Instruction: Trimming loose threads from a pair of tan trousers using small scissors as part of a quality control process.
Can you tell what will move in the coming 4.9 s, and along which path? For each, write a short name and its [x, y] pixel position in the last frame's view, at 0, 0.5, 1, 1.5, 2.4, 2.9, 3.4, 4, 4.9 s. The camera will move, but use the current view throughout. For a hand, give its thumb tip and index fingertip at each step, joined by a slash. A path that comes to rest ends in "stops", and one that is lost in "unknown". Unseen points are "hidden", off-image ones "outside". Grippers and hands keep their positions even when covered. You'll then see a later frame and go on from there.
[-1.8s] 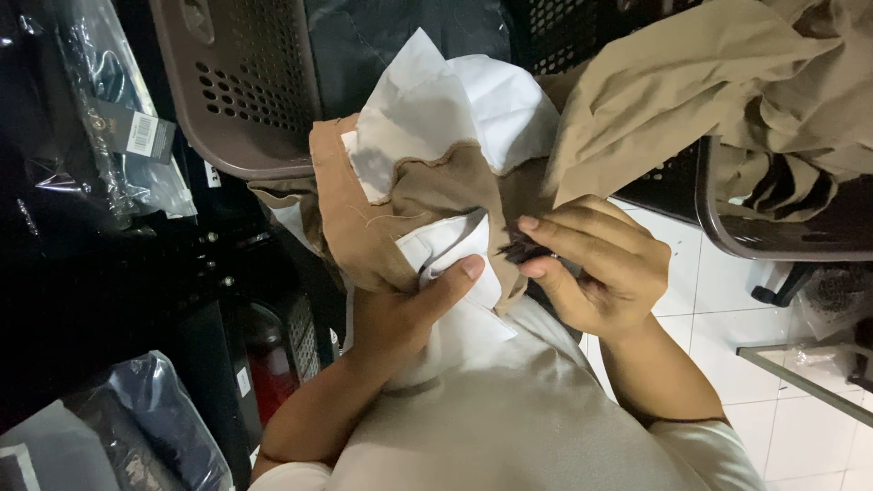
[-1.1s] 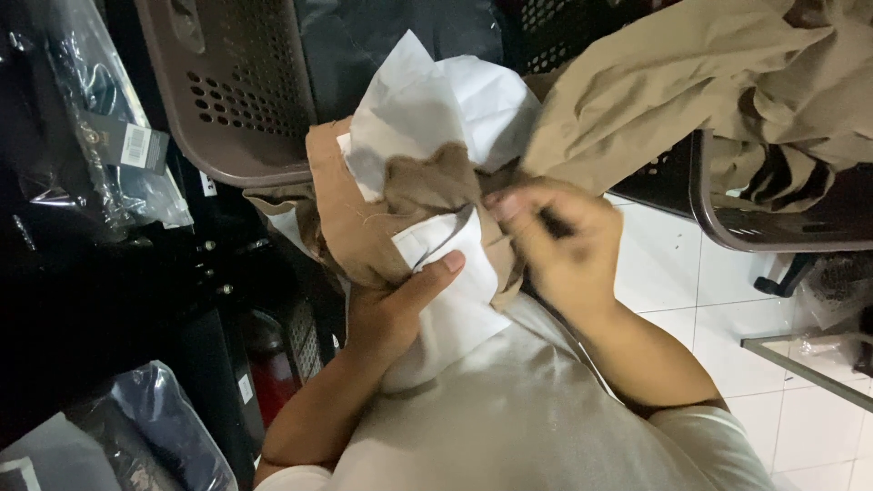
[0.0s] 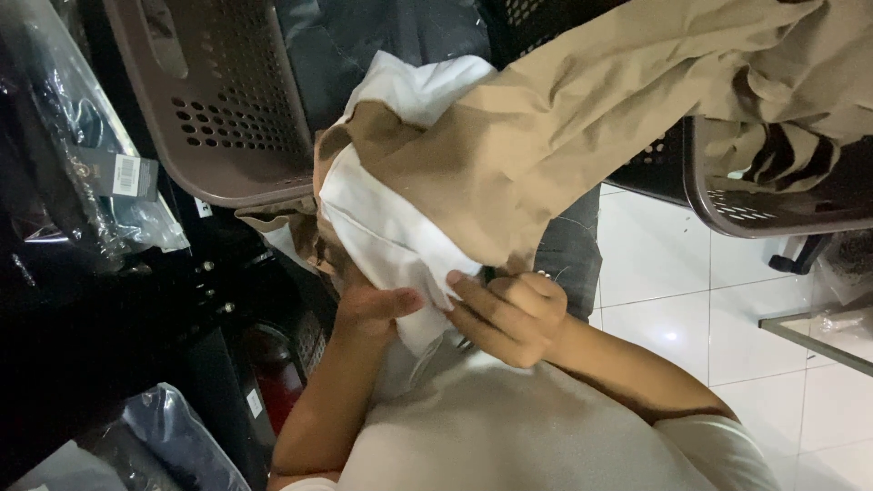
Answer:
small black thread snips: [480, 284] [551, 241] [564, 244] [496, 313] [750, 213] [582, 235] [549, 311] [533, 353] [612, 244]
left hand: [403, 261]/[408, 229] [425, 236]/[407, 219] [384, 210]/[400, 214] [413, 247]/[385, 216] [425, 260]/[422, 244] [477, 286]/[478, 273] [445, 277]/[448, 261] [464, 288]/[459, 293] [472, 308]/[442, 330]
right hand: [449, 301]/[449, 308] [499, 228]/[506, 243] [518, 219]/[524, 229] [497, 309]/[481, 270] [805, 204]/[748, 203] [542, 236]/[538, 193] [511, 315]/[497, 303] [509, 328]/[484, 308] [791, 227]/[726, 220]

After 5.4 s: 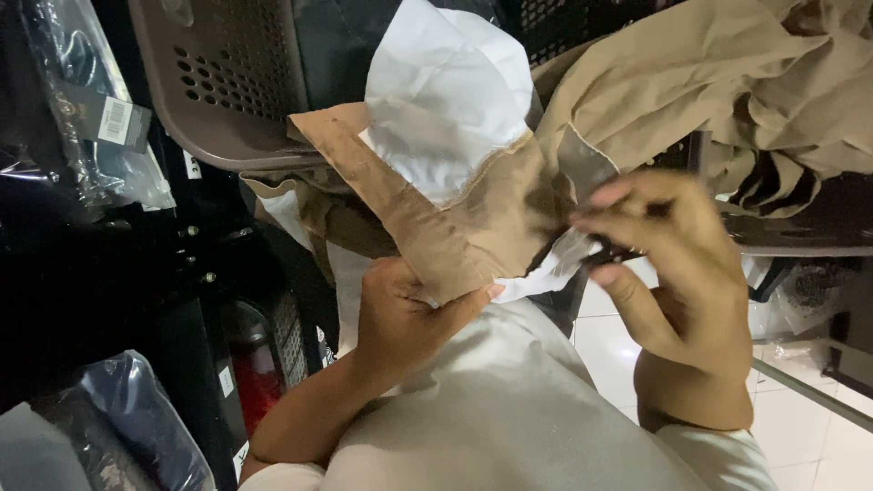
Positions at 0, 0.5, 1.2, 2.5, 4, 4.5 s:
small black thread snips: [614, 251] [538, 286] [538, 288] [557, 268] [612, 248] [601, 268]
left hand: [495, 287]/[444, 312] [507, 295]/[486, 304] [511, 298]/[479, 304] [470, 273]/[427, 304] [391, 281]/[405, 277] [393, 280]/[398, 295]
right hand: [603, 266]/[581, 212] [554, 298]/[546, 278] [557, 302]/[542, 282] [525, 249]/[518, 242] [558, 228]/[570, 230] [557, 241]/[557, 249]

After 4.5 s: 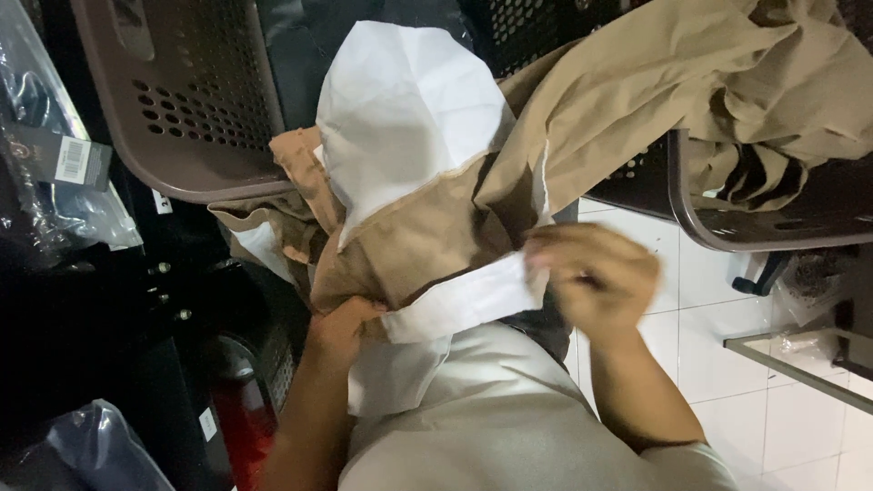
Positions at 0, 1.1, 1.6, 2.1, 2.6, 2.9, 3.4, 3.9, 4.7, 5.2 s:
tan trousers with white pocket lining: [464, 191] [452, 195] [449, 202] [464, 203] [442, 199] [441, 203] [432, 207] stops
small black thread snips: [587, 280] [520, 401] [532, 284] [568, 283] [490, 277] [487, 251] [474, 251] [459, 270] [503, 223] [509, 248]
left hand: [373, 304]/[380, 320] [402, 275]/[383, 233] [403, 282]/[390, 244] [418, 290]/[418, 264] [434, 319]/[426, 333] [427, 308]/[430, 322] [373, 274]/[382, 294] [396, 298]/[398, 312] [290, 278]/[296, 265] [362, 289]/[344, 284]
right hand: [538, 253]/[539, 261] [484, 379]/[474, 370] [495, 264]/[481, 247] [524, 264]/[529, 266] [430, 268]/[432, 260] [447, 238]/[444, 243] [435, 239]/[430, 243] [407, 265]/[406, 269] [471, 208]/[473, 197] [462, 233]/[465, 225]

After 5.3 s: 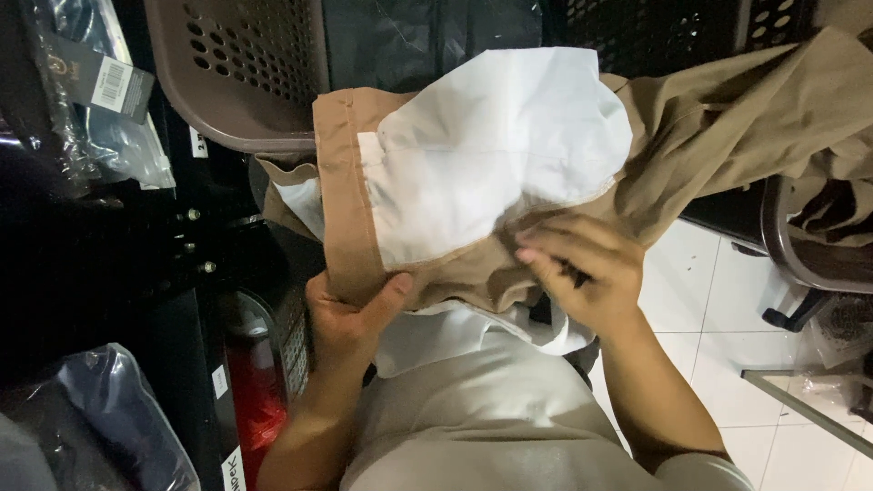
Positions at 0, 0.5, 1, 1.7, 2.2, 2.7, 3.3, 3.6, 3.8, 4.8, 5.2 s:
small black thread snips: [573, 271] [534, 313] [547, 314] [550, 291] [567, 280] [541, 289] [535, 287] [529, 291] [528, 289] [531, 293] [532, 295]
left hand: [418, 280]/[398, 264] [433, 298]/[433, 293] [455, 290]/[447, 297] [476, 300]/[456, 295] [498, 305]/[480, 289] [430, 295]/[495, 300] [504, 316]/[470, 316] [498, 306]/[464, 310] [497, 304]/[463, 308] [490, 298]/[454, 297] [483, 299]/[459, 300]
right hand: [515, 243]/[517, 242] [479, 271]/[478, 279] [496, 276]/[496, 276] [535, 327]/[538, 219] [578, 293]/[548, 246] [531, 296]/[539, 302] [521, 292]/[532, 303] [518, 291]/[529, 299] [515, 287]/[527, 297] [517, 288]/[521, 272] [514, 293]/[524, 269]

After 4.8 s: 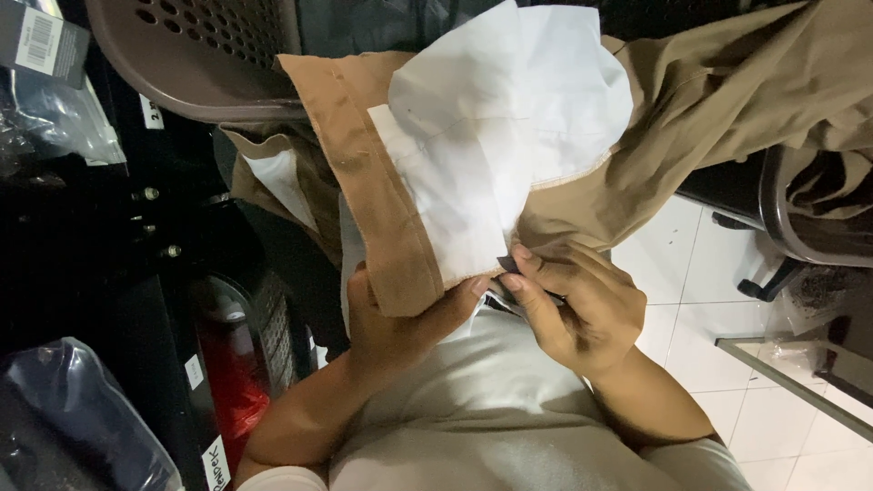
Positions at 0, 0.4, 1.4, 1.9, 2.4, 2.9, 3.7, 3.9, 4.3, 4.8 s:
tan trousers with white pocket lining: [484, 166] [484, 166] [481, 163] [496, 154] [493, 151] [534, 154] [537, 145] [546, 151] [534, 161] [519, 171]
small black thread snips: [525, 277] [526, 279] [576, 275] [597, 192] [621, 163] [852, 186] [805, 198] [797, 216] [800, 222] [780, 230]
left hand: [480, 282]/[441, 281] [472, 283]/[446, 284] [455, 271]/[437, 261] [333, 233]/[316, 209] [324, 230]/[302, 207] [294, 255]/[260, 199] [484, 275]/[485, 258] [501, 204]/[525, 213] [512, 240]/[514, 260] [489, 272]/[512, 281]
right hand: [509, 271]/[514, 255] [507, 277]/[518, 251] [551, 284]/[584, 242] [558, 173]/[576, 151] [576, 154]/[609, 120] [782, 160]/[792, 155] [750, 181]/[761, 176] [752, 194]/[765, 185] [754, 204]/[769, 197] [735, 213]/[751, 199]

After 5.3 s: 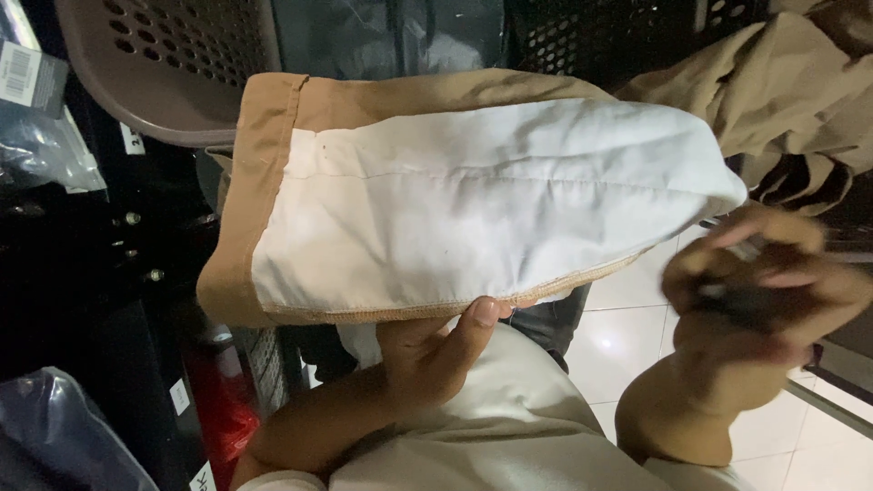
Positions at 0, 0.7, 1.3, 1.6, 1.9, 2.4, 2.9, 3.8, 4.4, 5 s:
tan trousers with white pocket lining: [484, 198] [481, 203] [481, 202] [482, 199] [479, 199] [479, 199] [479, 197] [470, 195] stops
small black thread snips: [737, 296] [535, 314] [531, 310] [529, 307] [524, 307] [525, 305] [528, 293] [518, 290] [508, 287] [502, 286]
left hand: [487, 311]/[501, 314] [501, 316]/[500, 309] [500, 315]/[499, 297] [495, 312]/[496, 294] [492, 313]/[497, 295] [490, 312]/[497, 294] [478, 306]/[462, 347] [463, 301]/[446, 339] [464, 296]/[443, 331] [463, 293]/[440, 334]
right hand: [758, 317]/[758, 282] [523, 328]/[557, 300] [522, 318]/[556, 298] [520, 312]/[556, 297] [521, 304]/[548, 296] [521, 304]/[557, 300] [526, 288]/[545, 292] [516, 278]/[533, 285] [515, 282]/[518, 286] [507, 285]/[516, 286]

